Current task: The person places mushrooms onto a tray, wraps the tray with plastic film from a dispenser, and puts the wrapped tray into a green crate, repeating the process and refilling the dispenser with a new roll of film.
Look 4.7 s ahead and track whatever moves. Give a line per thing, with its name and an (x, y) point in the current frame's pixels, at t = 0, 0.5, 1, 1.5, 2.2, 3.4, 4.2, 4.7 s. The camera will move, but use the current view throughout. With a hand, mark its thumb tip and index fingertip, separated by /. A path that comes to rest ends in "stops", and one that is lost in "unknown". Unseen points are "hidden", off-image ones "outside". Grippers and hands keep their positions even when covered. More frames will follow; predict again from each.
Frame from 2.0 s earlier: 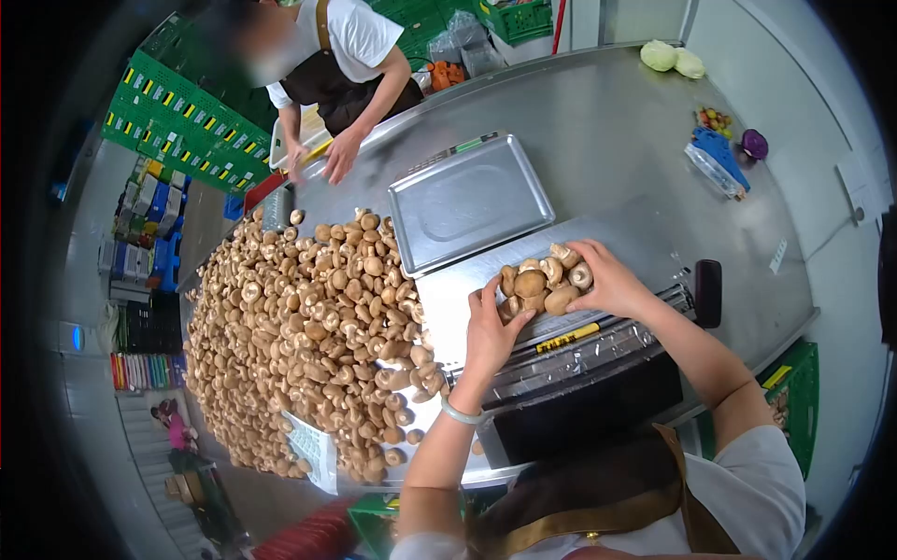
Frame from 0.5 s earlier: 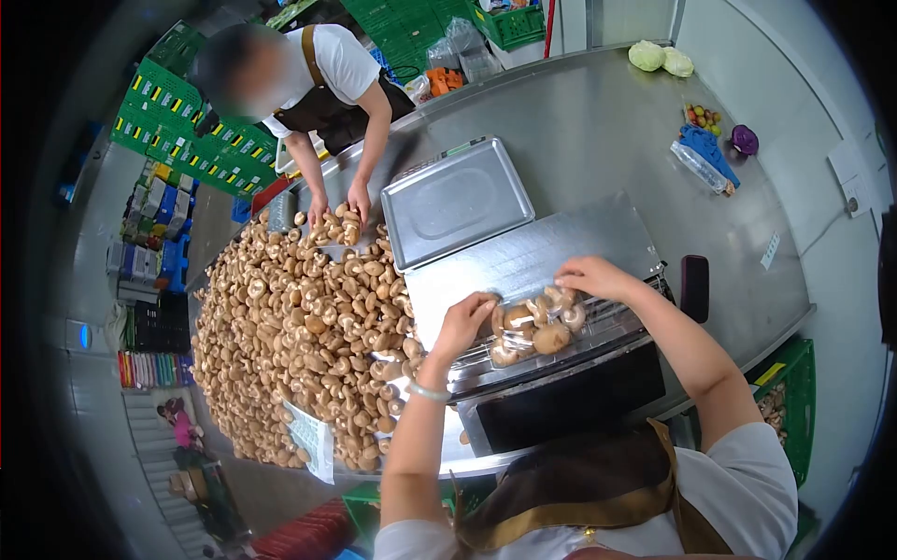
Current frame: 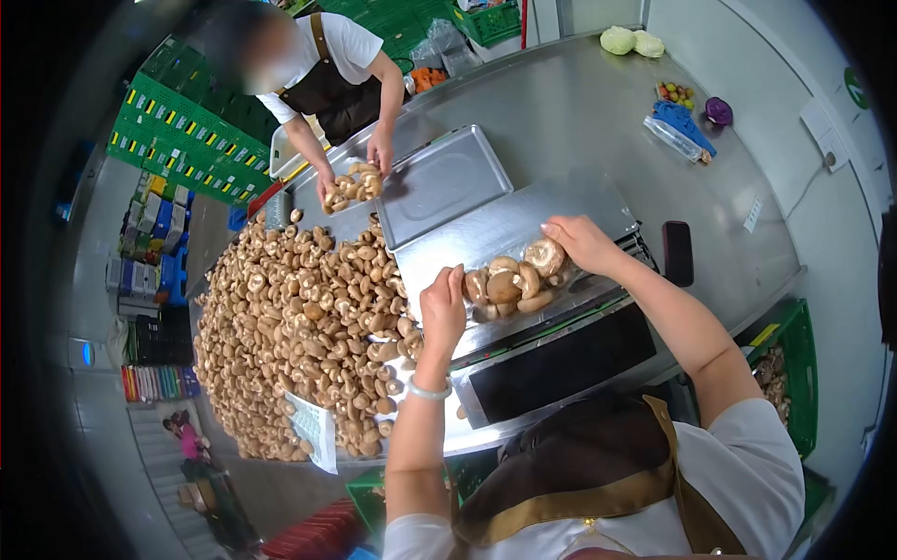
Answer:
clear tray of mushrooms: (513, 281) (556, 366) (570, 387) (604, 400) (557, 458) (432, 549) hidden hidden
left hand: (457, 268)/(460, 284) (513, 352)/(508, 367) (498, 383)/(489, 389) (574, 373)/(575, 352) (539, 444)/(544, 436) outside (394, 332)/(397, 328) (417, 328)/(416, 309)
right hand: (543, 226)/(556, 237) (586, 325)/(595, 329) (632, 350)/(636, 343) (608, 393)/(607, 392) (567, 463)/(544, 433) (453, 508)/(446, 495) (647, 203)/(645, 194) (639, 222)/(627, 211)

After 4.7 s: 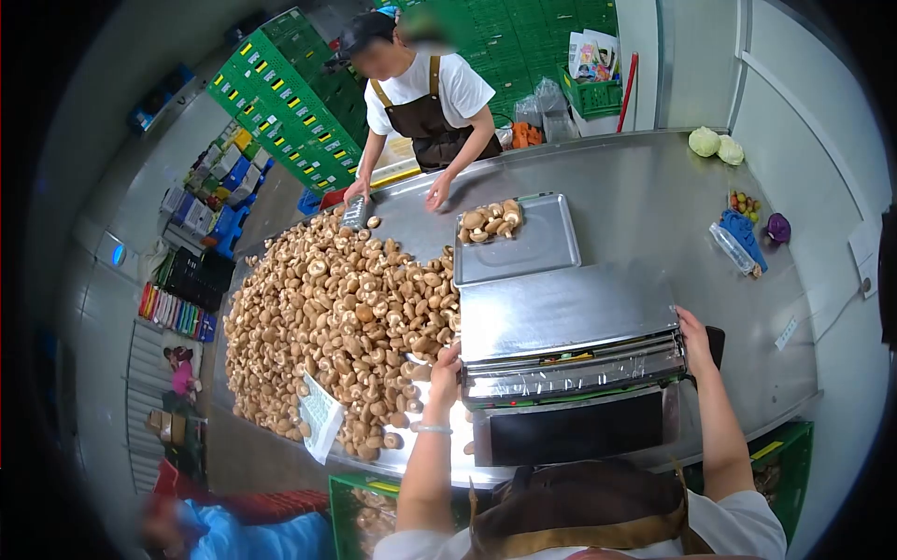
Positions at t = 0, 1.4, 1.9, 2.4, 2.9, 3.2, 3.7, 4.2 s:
clear tray of mushrooms: (489, 221) (489, 221) (489, 221) (489, 221) (489, 221) (492, 221) (502, 230) (553, 304)
yellow roll of plastic film: (568, 358) (566, 347) (566, 333) (564, 351) stops
left hand: (459, 359)/(464, 343) (497, 333)/(493, 326) (496, 329)/(490, 318) (524, 359)/(517, 341) (451, 252)/(438, 239) (473, 240)/(455, 212) (490, 244)/(475, 212) (531, 327)/(515, 283)
right hand: (681, 320)/(673, 308) (639, 315)/(637, 320) (626, 297)/(626, 297) (612, 346)/(612, 325) (566, 274)/(566, 257) (513, 231)/(525, 198) (515, 241)/(525, 207) (567, 325)/(578, 279)

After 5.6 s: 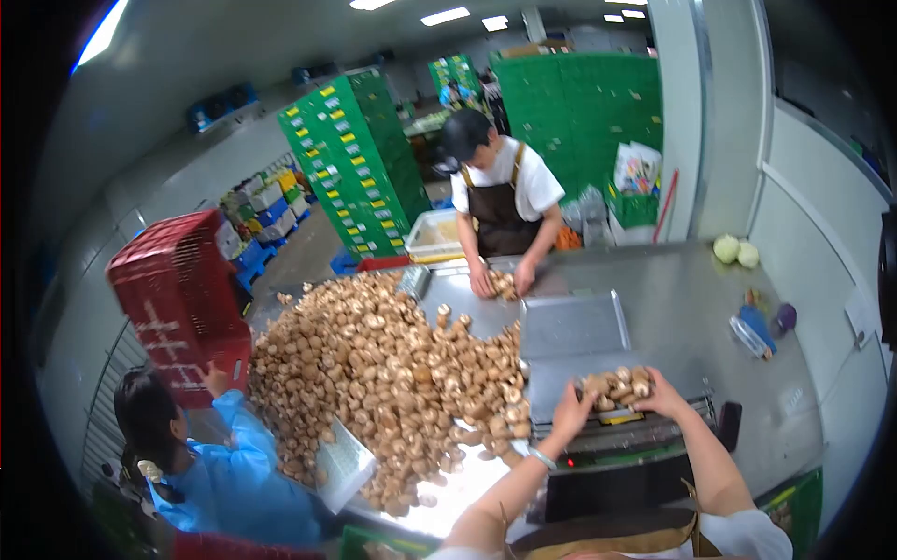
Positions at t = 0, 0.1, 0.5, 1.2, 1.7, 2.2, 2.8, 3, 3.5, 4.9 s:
clear tray of mushrooms: (615, 388) (616, 388) (617, 388) (617, 388) (621, 412) (643, 456) (628, 486) (647, 499) (669, 520) outside
left hand: (595, 391)/(572, 379) (595, 392)/(572, 380) (537, 435)/(531, 435) (564, 343)/(569, 348) (589, 386)/(589, 395) (600, 431)/(596, 446) (583, 480)/(575, 479) (580, 485)/(574, 483) (666, 484)/(669, 469) outside
right hand: (634, 409)/(645, 367) (635, 408)/(646, 366) (688, 415)/(696, 407) (704, 330)/(697, 335) (645, 388)/(644, 392) (672, 413)/(671, 430) (666, 467)/(671, 463) (710, 481)/(715, 478) (651, 531)/(650, 526) outside

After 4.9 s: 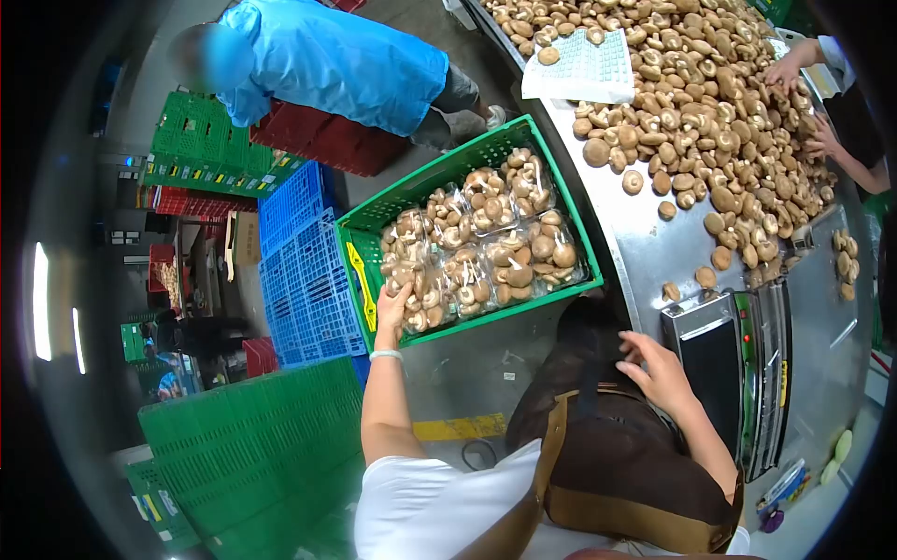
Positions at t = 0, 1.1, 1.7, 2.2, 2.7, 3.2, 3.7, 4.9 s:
clear tray of mushrooms: (845, 263) (845, 263) (845, 263) (852, 300) (824, 374) (823, 370) (817, 381) (818, 385)
left hand: (411, 283)/(403, 277) (671, 156)/(670, 149) (853, 232)/(841, 222) (860, 277)/(855, 255) (815, 384)/(850, 356) (812, 378)/(841, 358) (809, 389)/(836, 376) (845, 359)/(841, 363)

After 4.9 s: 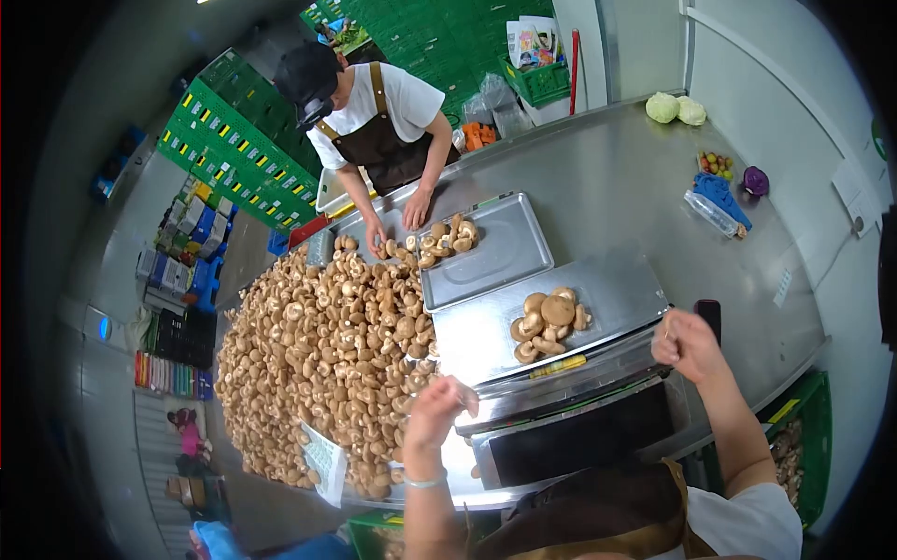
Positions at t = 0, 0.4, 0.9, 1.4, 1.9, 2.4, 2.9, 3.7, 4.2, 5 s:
clear tray of mushrooms: (549, 323) (549, 323) (558, 359) (582, 441) (609, 462) (654, 483) (637, 546) outside outside outside
left hand: (457, 386)/(460, 396) (508, 303)/(502, 304) (510, 343)/(510, 354) (542, 426)/(535, 435) (528, 454)/(518, 458) (642, 463)/(644, 438) (639, 530)/(658, 524) outside outside outside
right hand: (674, 322)/(673, 336) (572, 281)/(578, 278) (586, 317)/(594, 326) (611, 408)/(622, 410) (672, 432)/(677, 427) (660, 469)/(641, 477) (666, 545)/(644, 516) outside outside outside

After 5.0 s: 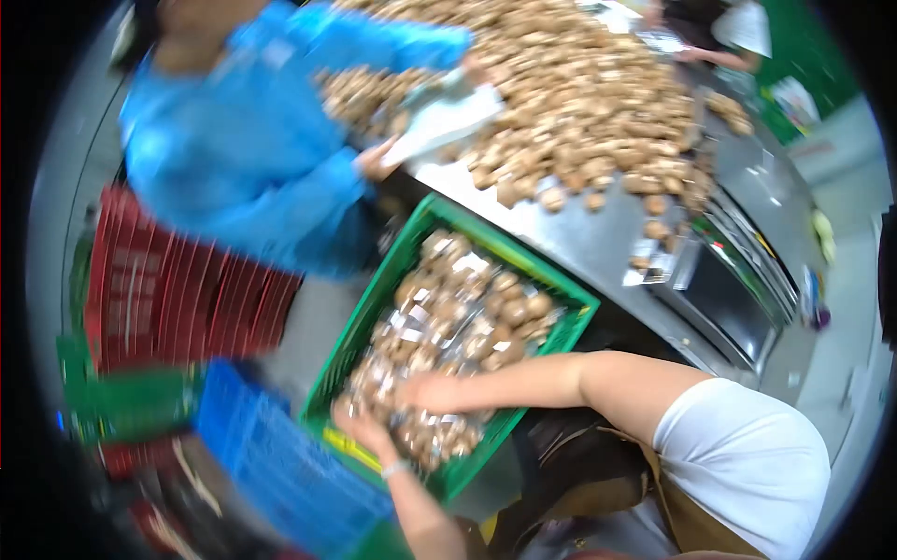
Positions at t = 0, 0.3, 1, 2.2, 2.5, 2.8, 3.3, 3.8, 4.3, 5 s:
clear tray of mushrooms: (727, 113) (727, 113) (727, 113) (780, 183) (783, 226) (795, 226) (795, 226) (794, 230) (829, 264) (769, 309)
left hand: (363, 399)/(338, 401) (469, 296)/(445, 283) (725, 88)/(717, 96) (760, 159)/(748, 153) (760, 199)/(749, 197) (736, 201)/(729, 198) (802, 175)/(798, 183) (777, 198)/(774, 195) (805, 227)/(796, 233) (735, 270)/(732, 266)
right hand: (416, 402)/(402, 398) (644, 338)/(631, 327) (798, 217)/(795, 210) (788, 208)/(795, 194) (789, 251)/(797, 234) (802, 291)/(802, 293) (842, 277)/(838, 281) (792, 228)/(787, 231) (828, 263)/(820, 273) (773, 321)/(774, 320)

